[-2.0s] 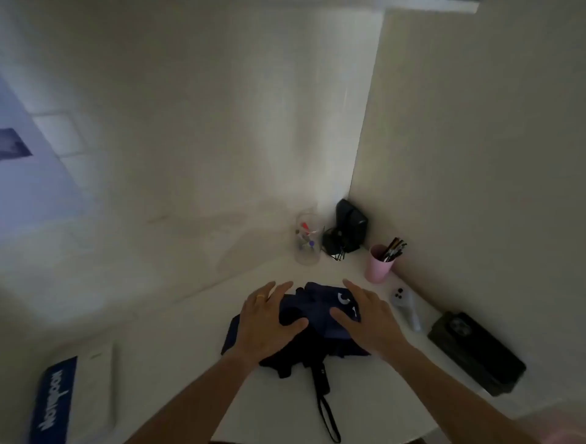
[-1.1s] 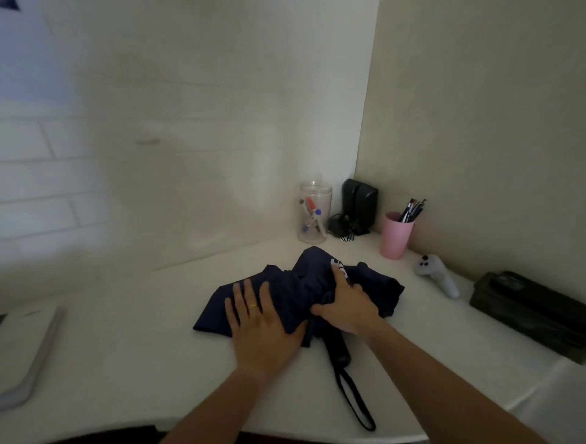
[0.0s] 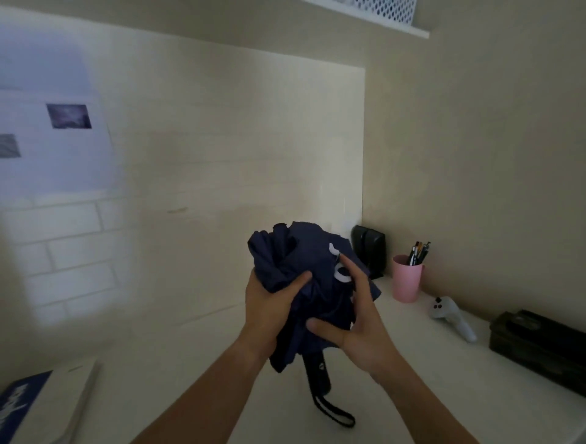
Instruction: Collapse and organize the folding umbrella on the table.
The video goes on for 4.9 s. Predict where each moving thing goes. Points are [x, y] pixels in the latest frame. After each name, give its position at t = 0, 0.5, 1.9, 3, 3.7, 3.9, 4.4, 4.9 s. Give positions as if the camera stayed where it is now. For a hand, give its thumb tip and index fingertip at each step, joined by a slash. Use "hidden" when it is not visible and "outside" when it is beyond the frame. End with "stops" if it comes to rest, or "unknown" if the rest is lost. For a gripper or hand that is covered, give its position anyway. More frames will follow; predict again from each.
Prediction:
navy blue folding umbrella: [308, 293] [308, 311] [261, 327] [245, 339] [288, 350] [270, 350] [292, 334] [302, 327]
left hand: [312, 276]/[287, 258] [301, 292]/[296, 284] [256, 292]/[257, 292] [202, 274]/[225, 280] [269, 266]/[267, 263] [281, 271]/[274, 269] [228, 224]/[269, 260] [250, 233]/[259, 243]
right hand: [310, 321]/[338, 259] [303, 332]/[323, 295] [271, 318]/[286, 294] [294, 332]/[295, 297] [310, 227]/[316, 234] [253, 326]/[305, 278] [351, 258]/[358, 304] [379, 248]/[395, 241]

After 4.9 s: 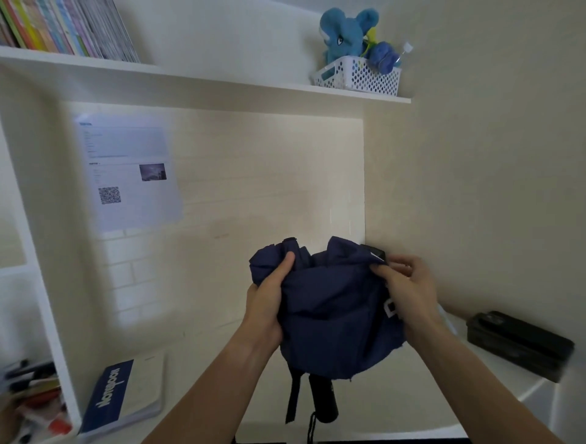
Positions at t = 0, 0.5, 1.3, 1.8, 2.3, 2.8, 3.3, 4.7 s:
navy blue folding umbrella: [328, 311] [327, 311] [353, 281] [358, 275] [360, 292] [360, 295] [367, 294] [339, 272]
left hand: [300, 256]/[301, 262] [318, 246]/[326, 264] [307, 240]/[271, 228] [351, 329]/[350, 302] [355, 291]/[335, 260] [389, 262]/[350, 254] [374, 273]/[360, 264] [308, 229]/[330, 243]
right hand: [372, 263]/[381, 259] [308, 269]/[322, 258] [382, 230]/[379, 236] [392, 224]/[396, 233] [391, 226]/[397, 237] [363, 233]/[351, 237] [380, 232]/[360, 237] [333, 271]/[340, 252]

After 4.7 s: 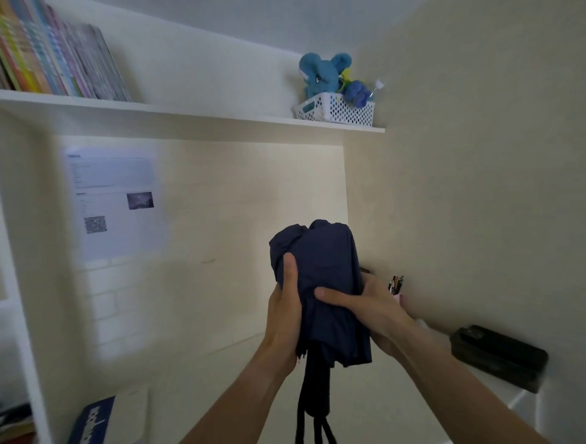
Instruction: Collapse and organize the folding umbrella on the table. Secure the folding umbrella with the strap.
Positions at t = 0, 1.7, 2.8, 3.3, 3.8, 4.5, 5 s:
navy blue folding umbrella: [322, 295] [329, 303] [330, 302] [325, 303] [309, 307] [283, 298] [275, 315]
left hand: [292, 255]/[314, 267] [341, 287]/[330, 282] [322, 297]/[308, 281] [317, 294]/[302, 282] [297, 267]/[327, 277] [265, 270]/[282, 269] [267, 274]/[283, 279]
right hand: [316, 294]/[323, 275] [342, 279]/[343, 274] [359, 268]/[370, 256] [363, 264]/[362, 268] [297, 317]/[310, 275] [306, 404]/[336, 367] [348, 315]/[348, 317]

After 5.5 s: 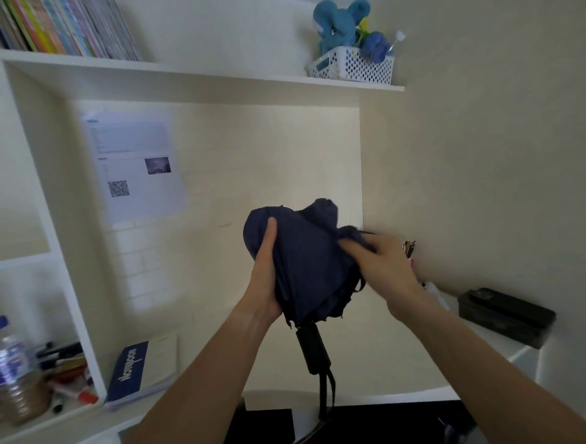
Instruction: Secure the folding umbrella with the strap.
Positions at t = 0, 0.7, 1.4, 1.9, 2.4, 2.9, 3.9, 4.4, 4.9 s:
navy blue folding umbrella: [304, 267] [298, 274] [300, 259] [313, 301] [344, 315] [349, 295] [346, 280] [333, 277] [326, 273]
left hand: [279, 220]/[307, 238] [288, 250]/[281, 253] [288, 240]/[286, 248] unknown
right hand: [344, 239]/[352, 260] [399, 245]/[395, 257] [331, 272]/[325, 263] [321, 279]/[298, 193] [340, 277]/[350, 267] [355, 270]/[374, 266] [391, 246]/[386, 261] [366, 274]/[366, 275] [358, 261]/[355, 258]

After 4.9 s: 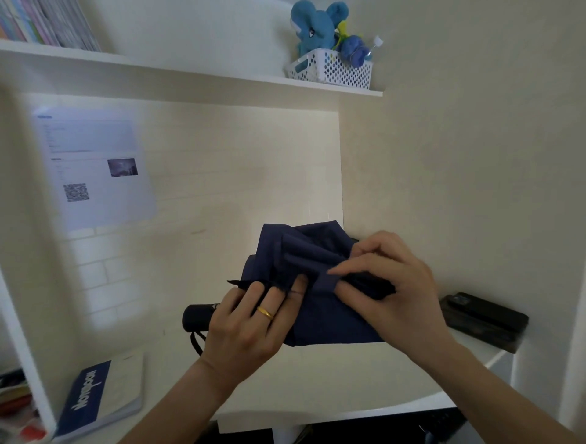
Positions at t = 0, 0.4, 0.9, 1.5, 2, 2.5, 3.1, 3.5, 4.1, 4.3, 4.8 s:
navy blue folding umbrella: [302, 288] [312, 295] [303, 293] [307, 280] [289, 281] [286, 298] [272, 297] [264, 298] [284, 308] [278, 304] [269, 313]
left hand: [277, 290]/[292, 274] [272, 295]/[294, 278] [266, 282]/[278, 265] [312, 292]/[309, 288] [309, 293]/[295, 277] [297, 296]/[286, 288] [292, 297]/[263, 282] [271, 293]/[258, 284] [287, 293]/[291, 292] [286, 289]/[284, 292] [283, 300]/[278, 304]
right hand: [336, 275]/[333, 271] [332, 241]/[332, 257] [328, 303]/[326, 293] [320, 287]/[331, 302] [315, 307]/[303, 283] [383, 245]/[368, 248] [303, 317]/[313, 299] [327, 286]/[320, 281] [308, 272]/[302, 271] [315, 268]/[315, 258] [303, 385]/[273, 293]

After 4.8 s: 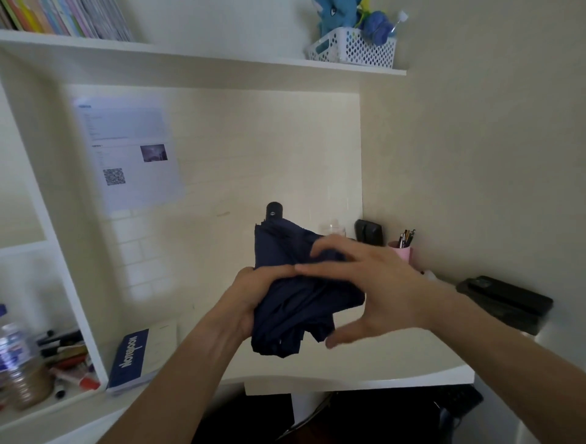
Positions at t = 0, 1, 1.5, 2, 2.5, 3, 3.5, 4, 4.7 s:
navy blue folding umbrella: [293, 284] [310, 267] [326, 262] [331, 253] [344, 255] [334, 256] [343, 265] [356, 255] [310, 254]
left hand: [306, 271]/[301, 277] [287, 242]/[301, 259] [280, 275]/[285, 279] [320, 273]/[316, 229] [339, 291]/[319, 226] [335, 278]/[325, 255] [353, 264]/[352, 273] [384, 294]/[345, 217] [313, 277]/[303, 283]
right hand: [326, 343]/[298, 263] [317, 262]/[328, 256] [333, 236]/[337, 238] [341, 241]/[342, 240] [329, 244]/[329, 223] [328, 239]/[334, 236] [343, 259]/[333, 248] [344, 262]/[339, 244] [365, 257]/[361, 275]

